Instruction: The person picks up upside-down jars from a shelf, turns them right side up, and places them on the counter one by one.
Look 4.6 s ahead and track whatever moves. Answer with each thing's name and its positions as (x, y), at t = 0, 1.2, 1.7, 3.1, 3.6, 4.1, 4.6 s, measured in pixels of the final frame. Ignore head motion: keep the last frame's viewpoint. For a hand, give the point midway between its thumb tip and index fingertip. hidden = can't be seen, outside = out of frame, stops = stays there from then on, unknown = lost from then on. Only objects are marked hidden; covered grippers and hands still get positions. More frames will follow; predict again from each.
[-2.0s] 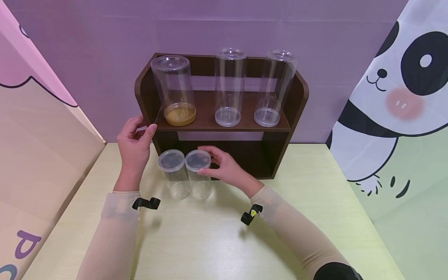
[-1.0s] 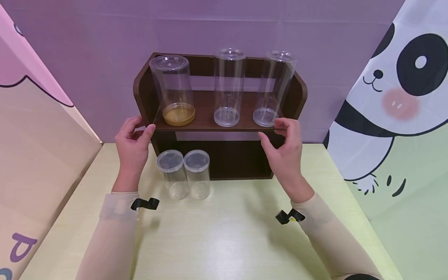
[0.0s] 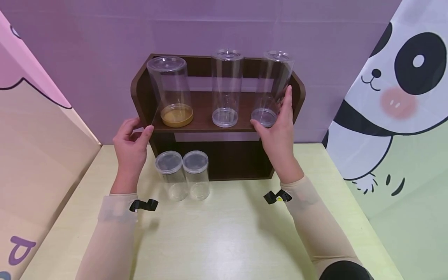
clear jar with clear lid: (272, 89) (257, 117) (239, 143) (220, 168) (217, 168) (223, 165) (224, 170)
left hand: (145, 122) (145, 121) (146, 121) (213, 149) (207, 148) (190, 156) (189, 174)
right hand: (262, 105) (249, 137) (235, 159) (221, 180) (221, 180) (241, 168) (245, 167)

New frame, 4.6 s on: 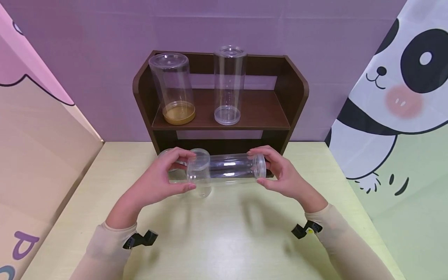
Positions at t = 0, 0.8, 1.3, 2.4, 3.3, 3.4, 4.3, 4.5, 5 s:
clear jar with clear lid: (226, 168) (236, 166) (240, 165) (241, 173) (243, 174) (244, 173) (245, 175) (244, 175) (240, 174)
left hand: (191, 172) (203, 180) (210, 185) (225, 192) (226, 187) (224, 184) (144, 125) (142, 122) (147, 116)
right hand: (247, 165) (259, 150) (258, 146) (243, 153) (242, 156) (242, 155) (240, 157) (240, 157) (236, 157)

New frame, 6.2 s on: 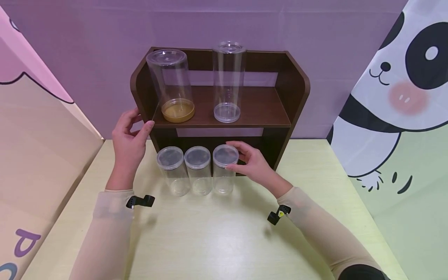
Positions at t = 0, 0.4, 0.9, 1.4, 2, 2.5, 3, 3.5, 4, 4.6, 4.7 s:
clear jar with clear lid: (229, 82) (229, 82) (229, 82) (229, 82) (229, 82) (229, 82) (230, 83) (237, 91) (242, 118) (249, 140) (249, 144)
right hand: (220, 156) (218, 156) (218, 156) (225, 150) (231, 120) (225, 106) (224, 105) (227, 115) (233, 138) (240, 157) (241, 160)

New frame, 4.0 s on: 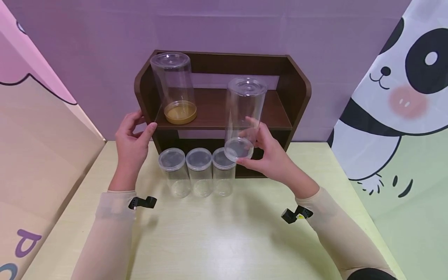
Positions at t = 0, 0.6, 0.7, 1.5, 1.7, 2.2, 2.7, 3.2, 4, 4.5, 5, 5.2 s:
clear jar with clear lid: (244, 120) (251, 142) (250, 146) (245, 164) (242, 168) (238, 174) (232, 166) (237, 173) (247, 174) (254, 180) (253, 178) (253, 176)
left hand: (148, 116) (147, 116) (148, 116) (201, 139) (220, 146) (235, 151) (214, 151) (200, 169) (212, 188) (234, 200) (233, 194) (222, 188)
right hand: (234, 140) (242, 158) (242, 162) (238, 182) (235, 181) (233, 188) (248, 181) (259, 171) (268, 159) (257, 160) (251, 161) (250, 160)

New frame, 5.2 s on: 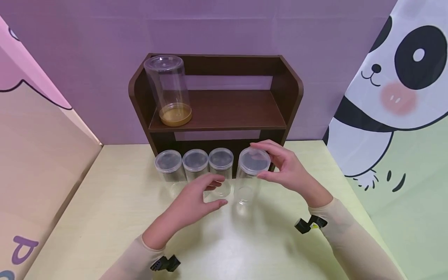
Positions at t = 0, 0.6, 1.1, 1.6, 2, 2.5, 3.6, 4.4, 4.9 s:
left hand: (220, 189) (142, 131) (143, 116) stops
right hand: (246, 160) (247, 158) (245, 154) (242, 152) (240, 154) (238, 157) (239, 157) (281, 118) (280, 118)

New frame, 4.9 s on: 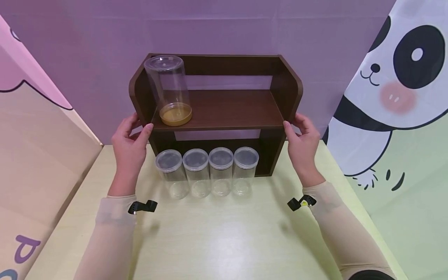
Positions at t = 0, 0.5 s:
left hand: (144, 118) (154, 119)

